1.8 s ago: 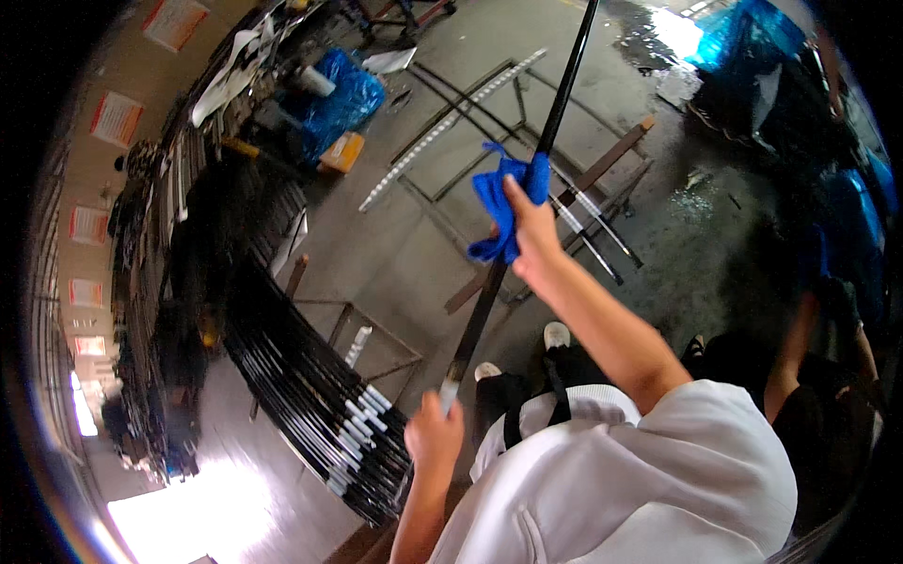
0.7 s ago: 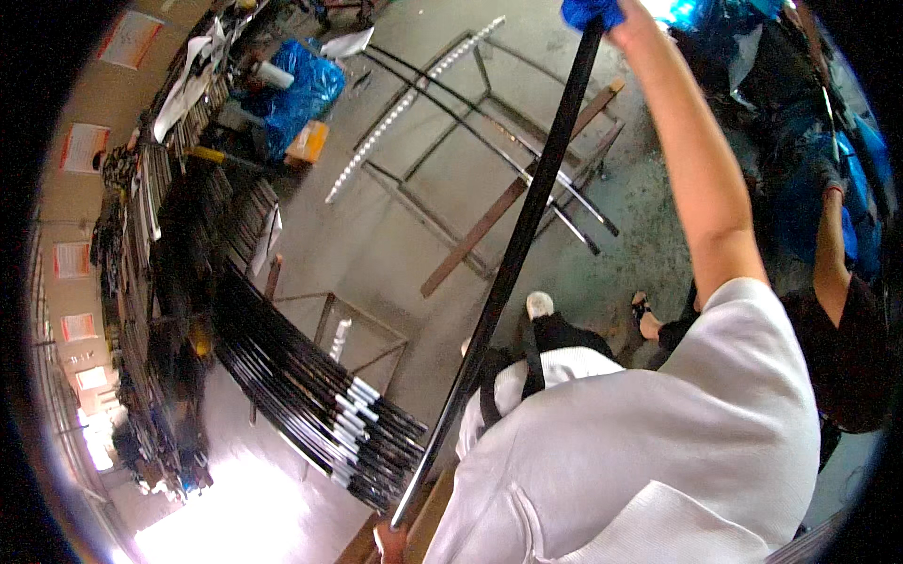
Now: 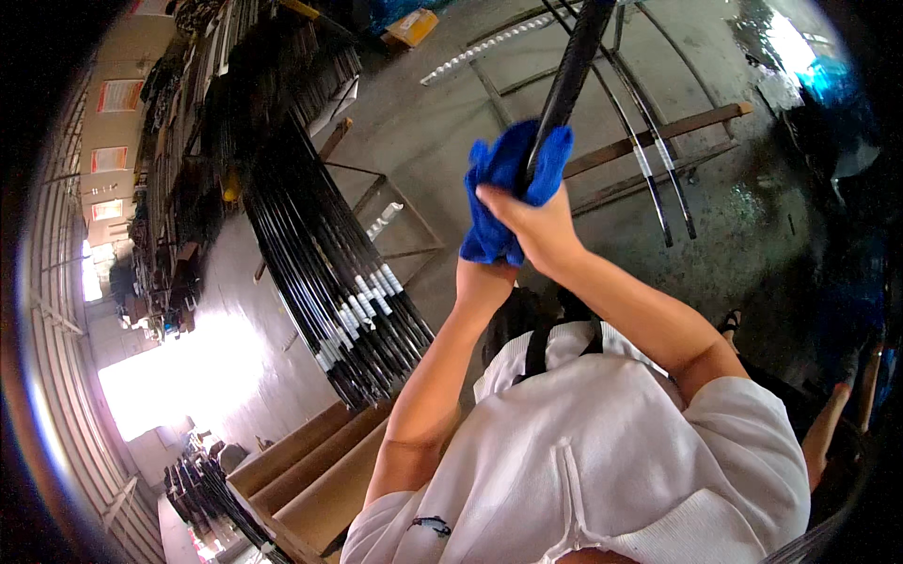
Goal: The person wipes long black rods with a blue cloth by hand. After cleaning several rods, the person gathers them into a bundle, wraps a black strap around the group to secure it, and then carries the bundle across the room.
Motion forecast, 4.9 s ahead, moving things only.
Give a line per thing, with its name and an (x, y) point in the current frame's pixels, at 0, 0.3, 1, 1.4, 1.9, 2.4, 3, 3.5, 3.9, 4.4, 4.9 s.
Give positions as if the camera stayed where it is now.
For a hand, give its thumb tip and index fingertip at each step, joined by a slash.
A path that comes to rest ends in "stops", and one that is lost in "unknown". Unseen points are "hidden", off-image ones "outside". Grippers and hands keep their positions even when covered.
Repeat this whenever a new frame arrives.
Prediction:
blue cloth: (511, 183) (569, 66) (462, 253) (548, 270) (571, 284) (577, 302) (649, 360) (606, 220) (513, 243) (535, 258) (507, 153)
long black rod: (559, 106) (552, 136) (339, 199) (323, 243) (348, 214) hidden hidden hidden hidden hidden hidden
long black rod: (615, 107) (615, 107) (615, 107) (615, 107) (615, 107) (615, 107) (624, 121) (562, 130) (453, 122) (396, 75) (566, 58)
left hand: (519, 239)/(511, 238) (501, 272)/(482, 261) (394, 228)/(412, 224) (351, 257)/(357, 267) (385, 266)/(375, 272) (394, 248)/(384, 239) (643, 167)/(634, 165) (579, 218)/(576, 200) (484, 158)/(497, 154) (428, 92)/(455, 90) (520, 209)/(499, 190)
right hand: (488, 172)/(500, 147) (557, 9)/(555, 15) (463, 290)/(465, 256) (540, 281)/(554, 257) (563, 288)/(572, 272) (574, 310)/(586, 291) (646, 372)/(653, 362) (589, 243)/(602, 215) (496, 263)/(505, 226) (524, 288)/(521, 236) (506, 175)/(507, 162)

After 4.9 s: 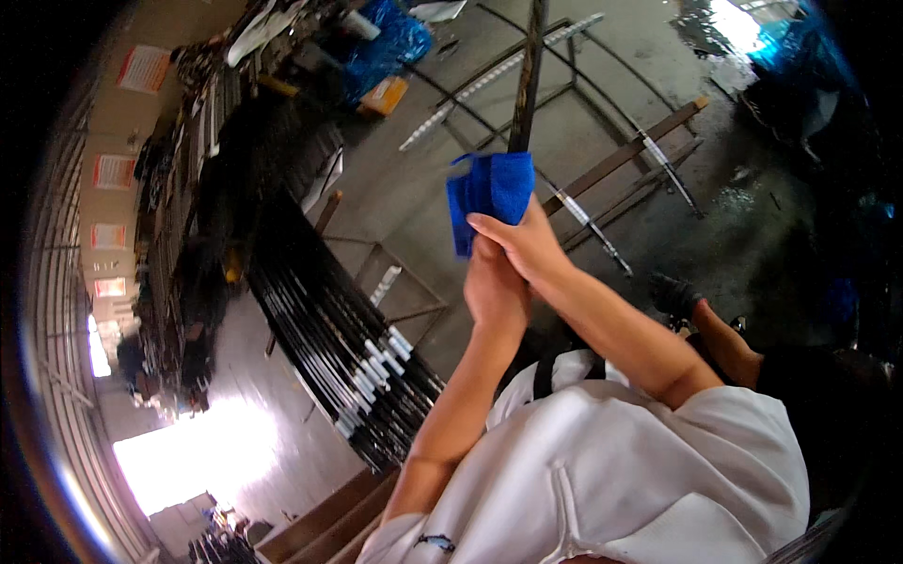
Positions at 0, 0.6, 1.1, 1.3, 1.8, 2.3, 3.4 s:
blue cloth: (490, 195) (614, 23) (536, 64) (491, 94) (454, 276) (474, 368) (574, 325)
long black rod: (525, 99) (574, 147) (551, 173) (499, 191) (334, 240) (300, 318) hidden
left hand: (510, 244)/(488, 231) (445, 425)/(426, 429) (471, 412)/(463, 422) (489, 321)/(476, 315) (373, 263)/(384, 242) (349, 320)/(355, 321) (457, 293)/(457, 288)
right hand: (491, 214)/(491, 204) outside/(606, 3) outside (476, 41)/(476, 56) (465, 297)/(463, 260) (481, 380)/(478, 356) (574, 336)/(579, 317)

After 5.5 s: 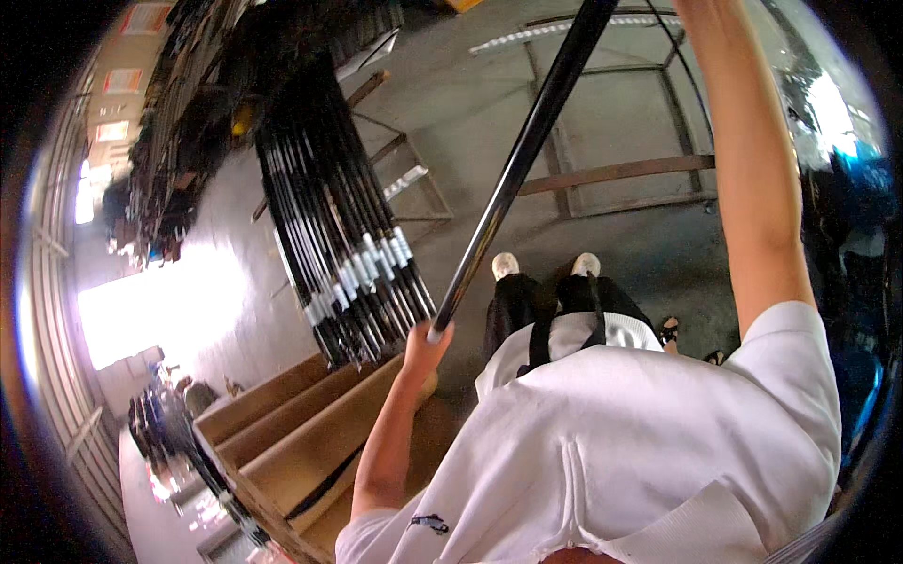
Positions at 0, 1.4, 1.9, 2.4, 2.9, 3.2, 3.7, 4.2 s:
blue cloth: hidden (514, 303) (585, 183) (590, 199) stops
long black rod: (529, 148) (405, 227) (350, 227) (323, 221) hidden hidden hidden hidden
left hand: (450, 325)/(443, 335) (326, 161)/(338, 174) (369, 229)/(375, 236) (351, 250)/(339, 253) (364, 266)/(341, 257) (377, 255)/(358, 242) (383, 390)/(370, 398) (321, 494)/(326, 500)

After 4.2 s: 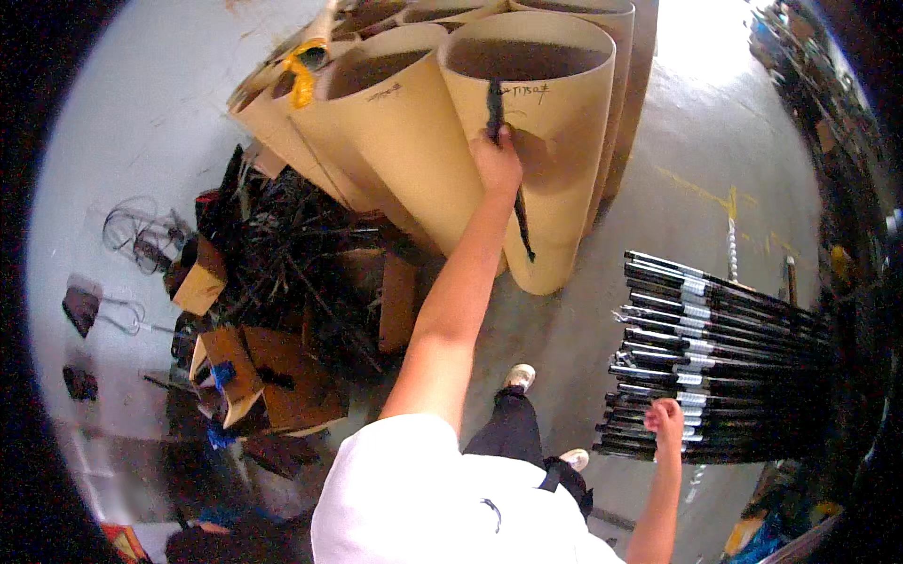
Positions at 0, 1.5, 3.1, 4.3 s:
black strap: (508, 169) (763, 416) (721, 373) (717, 382)
left hand: (506, 133)/(491, 130) (800, 325)/(796, 345) (752, 322)/(742, 329) (758, 351)/(748, 354)
right hand: (659, 407)/(656, 406) (755, 517)/(763, 496) (741, 414)/(736, 401) (748, 417)/(741, 400)

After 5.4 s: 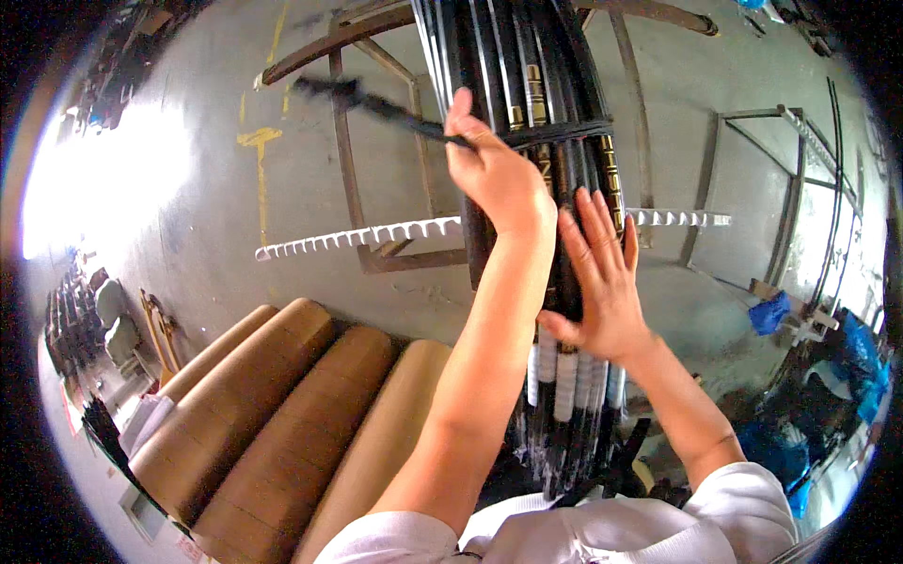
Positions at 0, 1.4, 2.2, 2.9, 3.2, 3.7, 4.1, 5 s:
black strap: (487, 137) (504, 158) (541, 140) (507, 105) (502, 130) (497, 138) (498, 163) (508, 161)
bundle of black rods: (543, 176) (541, 211) (542, 206) (543, 205) (538, 203) (534, 211) stops
left hand: (456, 116)/(469, 96) (481, 53)/(495, 21) (479, 73)/(492, 61) (528, 142)/(525, 148) (466, 96)/(490, 116) (448, 90)/(474, 108) (464, 166)/(458, 105) (499, 127)/(508, 114)
right hand: (546, 311)/(571, 212) (512, 144)/(535, 166) (541, 161)/(534, 148) (520, 111)/(527, 105) (520, 189)/(508, 112) (519, 152)/(500, 130) (553, 150)/(520, 149) (543, 135)/(542, 138)

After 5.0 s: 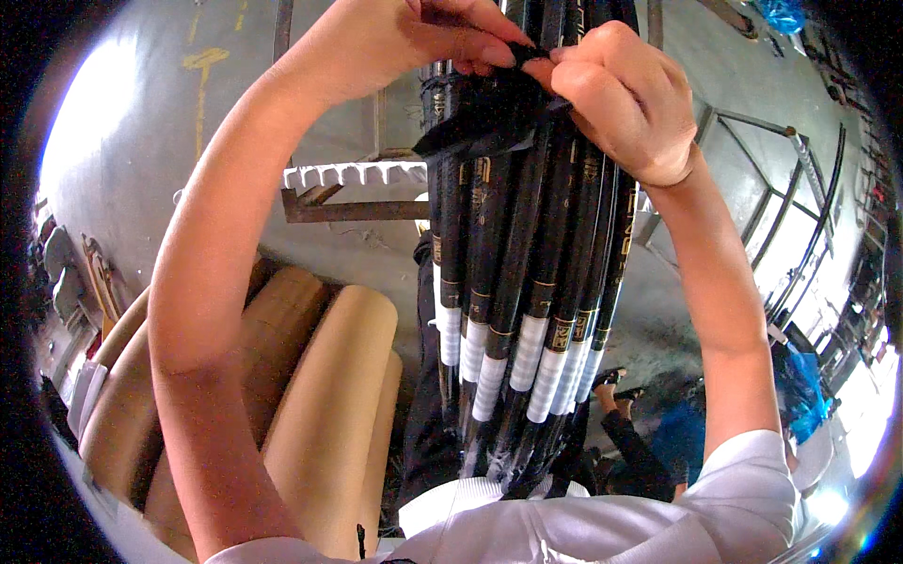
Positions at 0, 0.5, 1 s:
black strap: (501, 102) (528, 87) (507, 68)
bundle of black rods: (525, 176) (539, 183) (510, 206)
left hand: (504, 53)/(519, 39) (405, 82)/(416, 32) (449, 404)/(415, 370)
right hand: (564, 78)/(570, 82) (592, 122)/(604, 106) (559, 209)/(625, 161)

